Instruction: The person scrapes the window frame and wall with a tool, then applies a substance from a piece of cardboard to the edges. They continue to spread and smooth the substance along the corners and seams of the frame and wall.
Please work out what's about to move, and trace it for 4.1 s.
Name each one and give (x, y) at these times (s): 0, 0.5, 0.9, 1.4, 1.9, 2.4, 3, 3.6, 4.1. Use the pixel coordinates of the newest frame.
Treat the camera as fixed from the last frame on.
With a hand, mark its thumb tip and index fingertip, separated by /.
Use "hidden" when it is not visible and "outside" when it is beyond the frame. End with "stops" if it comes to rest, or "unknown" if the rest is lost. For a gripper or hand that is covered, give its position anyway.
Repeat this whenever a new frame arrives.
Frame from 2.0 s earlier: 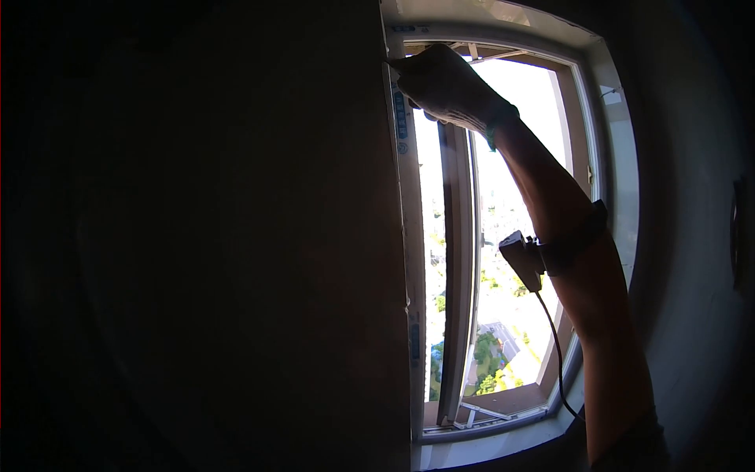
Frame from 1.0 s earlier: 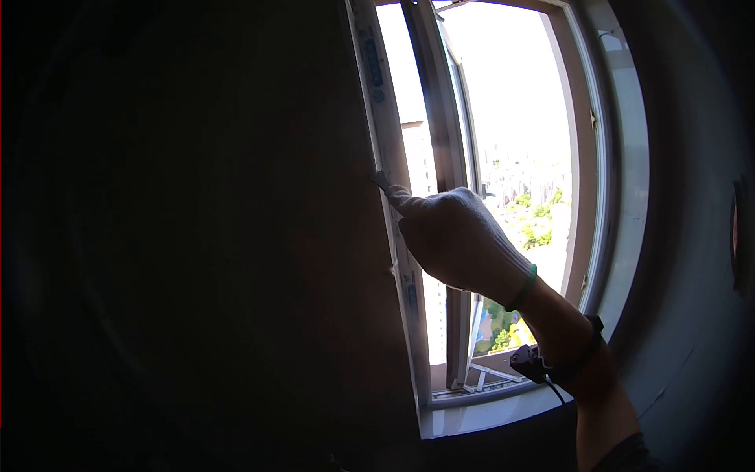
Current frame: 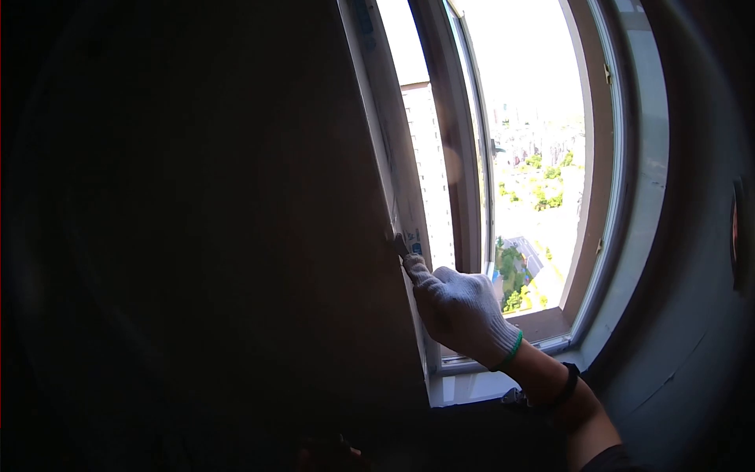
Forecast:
small metal scraper: (403, 250) (414, 312) (419, 344) (424, 375) (426, 386) (429, 398) (431, 404) stops
torn cardboard piece smeared with sealant: hidden (338, 465) (351, 467) outside outside outside outside outside outside
left hand: (308, 451)/(330, 442) (295, 451)/(328, 445) (338, 467)/(344, 446) outside/(362, 457) outside/(369, 471) outside outside/(368, 462) outside/(361, 459) outside/(365, 468)
right hand: (420, 296)/(410, 259) (432, 342)/(421, 320) (436, 372)/(425, 347) (439, 393)/(430, 378) (437, 404)/(430, 388) (442, 415)/(433, 402) (441, 419)/(434, 405) (442, 421)/(435, 408) (447, 418)/(440, 406)

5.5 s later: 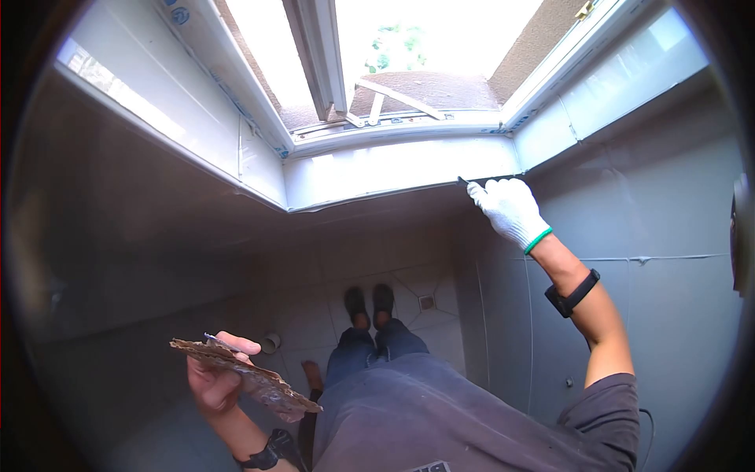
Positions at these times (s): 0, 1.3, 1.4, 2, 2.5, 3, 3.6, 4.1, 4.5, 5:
small metal scraper: (466, 183) (301, 346) (309, 347) (316, 355) (314, 254) (311, 305) (321, 215) (287, 207) (284, 196) (286, 191)
torn cardboard piece smeared with sealant: (250, 376) (255, 347) (258, 348) (255, 347) (233, 343) (230, 335) (234, 336) (233, 337) (231, 337) (226, 337)
left hand: (237, 374)/(234, 349) (228, 340)/(236, 319) (231, 340)/(237, 318) (230, 338)/(237, 319) (207, 337)/(209, 319) (205, 335)/(209, 318) (211, 332)/(215, 317) (209, 335)/(214, 320) stops
right hand: (484, 197)/(478, 187) (348, 362)/(302, 356) (358, 363)/(309, 353) (357, 371)/(325, 362) (338, 278)/(326, 264) (325, 312)/(313, 300) (337, 225)/(332, 214) (304, 223)/(300, 212) (299, 212)/(295, 200) (300, 204)/(294, 193)

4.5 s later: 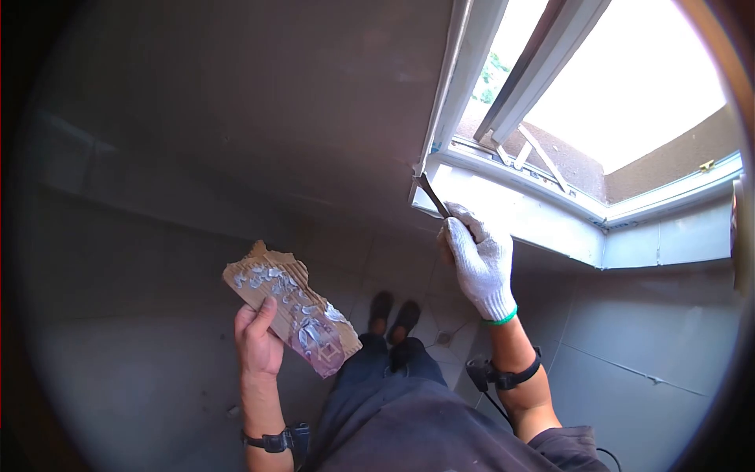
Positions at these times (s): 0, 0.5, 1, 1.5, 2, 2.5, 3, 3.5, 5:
small metal scraper: (436, 201) (430, 192) (423, 185) (431, 203) (421, 201) (414, 198) (412, 191) (408, 193) (399, 210)
torn cardboard piece smeared with sealant: (293, 308) (286, 305) (278, 303) stops
left hand: (268, 296)/(278, 281) (262, 295)/(271, 282) (255, 292)/(264, 278) stops
right hand: (447, 225)/(444, 210) (440, 213)/(436, 199) (432, 204)/(429, 189) (442, 232)/(441, 212) (427, 228)/(427, 210) (419, 222)/(419, 206) (418, 216)/(419, 193) (413, 220)/(411, 205) (407, 235)/(403, 220)

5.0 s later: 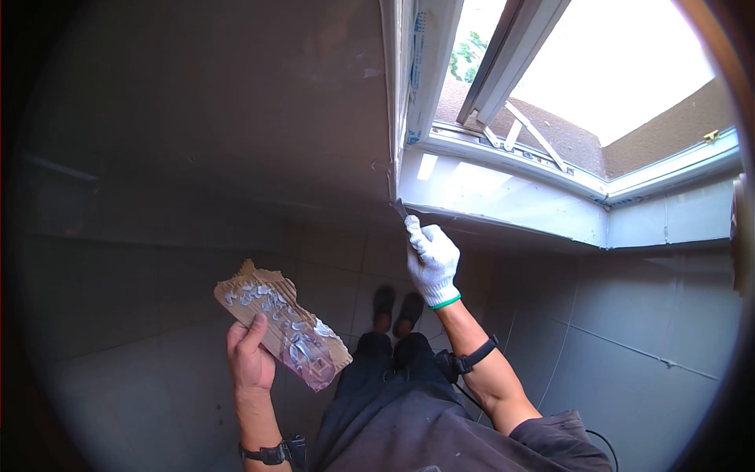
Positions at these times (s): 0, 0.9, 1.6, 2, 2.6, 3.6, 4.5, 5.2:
small metal scraper: (403, 212) (428, 219) (461, 235) (413, 228) (408, 224) (421, 217) (411, 211) (407, 214)
right hand: (415, 238)/(409, 223) (443, 247)/(439, 227) (467, 254)/(472, 232) (423, 250)/(412, 235) (414, 231)/(408, 235) (437, 249)/(427, 222) (426, 244)/(416, 217) (424, 247)/(415, 218)

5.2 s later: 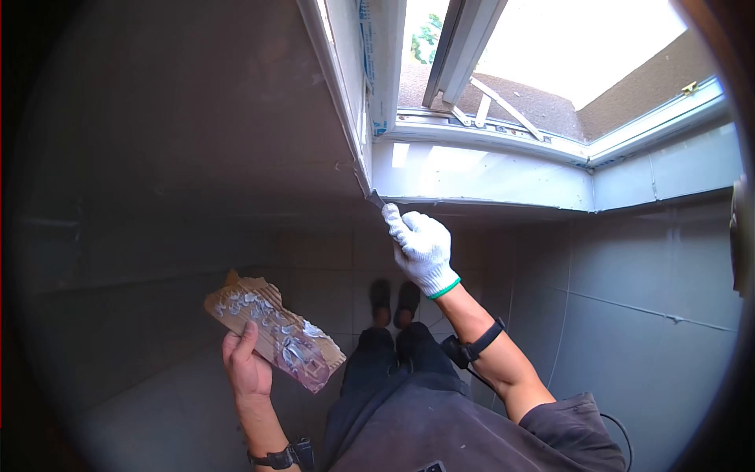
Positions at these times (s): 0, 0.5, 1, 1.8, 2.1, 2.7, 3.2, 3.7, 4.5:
small metal scraper: (380, 203) (381, 204) (387, 205) (382, 203) (379, 206) (380, 206) (390, 207) (444, 209) (510, 211)
right hand: (402, 233)/(388, 205) (403, 234)/(390, 208) (413, 237)/(399, 210) (403, 233)/(388, 207) (398, 236)/(386, 209) (397, 235)/(392, 213) (406, 230)/(406, 218) (461, 233)/(458, 214) (524, 230)/(525, 226)

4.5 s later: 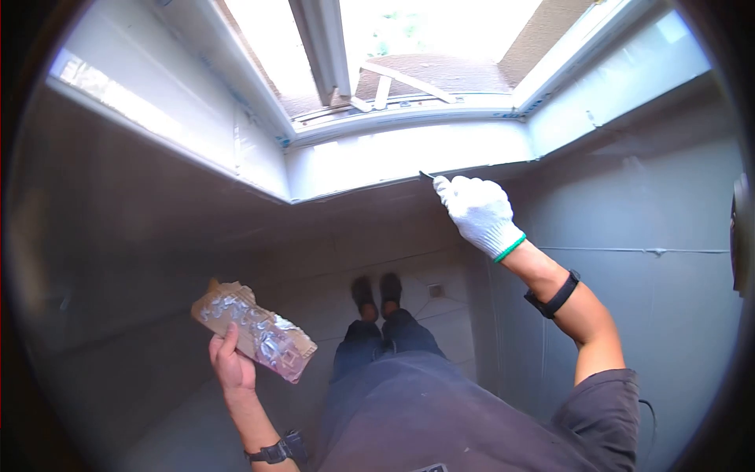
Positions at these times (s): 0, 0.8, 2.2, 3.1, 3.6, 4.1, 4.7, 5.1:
small metal scraper: (429, 177) (520, 165) (559, 162) (564, 155) (594, 147) (659, 124) hidden hidden
torn cardboard piece smeared with sealant: (254, 329) (276, 325) (288, 324) (283, 328) (282, 331) (286, 336) (312, 337) (331, 321)
left hand: (230, 324)/(235, 309) (252, 314)/(258, 300) (263, 316)/(270, 301) (260, 322)/(266, 310) (256, 324)/(264, 310) (258, 327)/(267, 315) (281, 327)/(283, 314) (309, 320)/(315, 303)
right hand: (447, 192)/(450, 188) (535, 177)/(534, 173) (570, 177)/(567, 169) (573, 173)/(571, 166) (605, 163)/(601, 150) (673, 139)/(661, 122) unknown

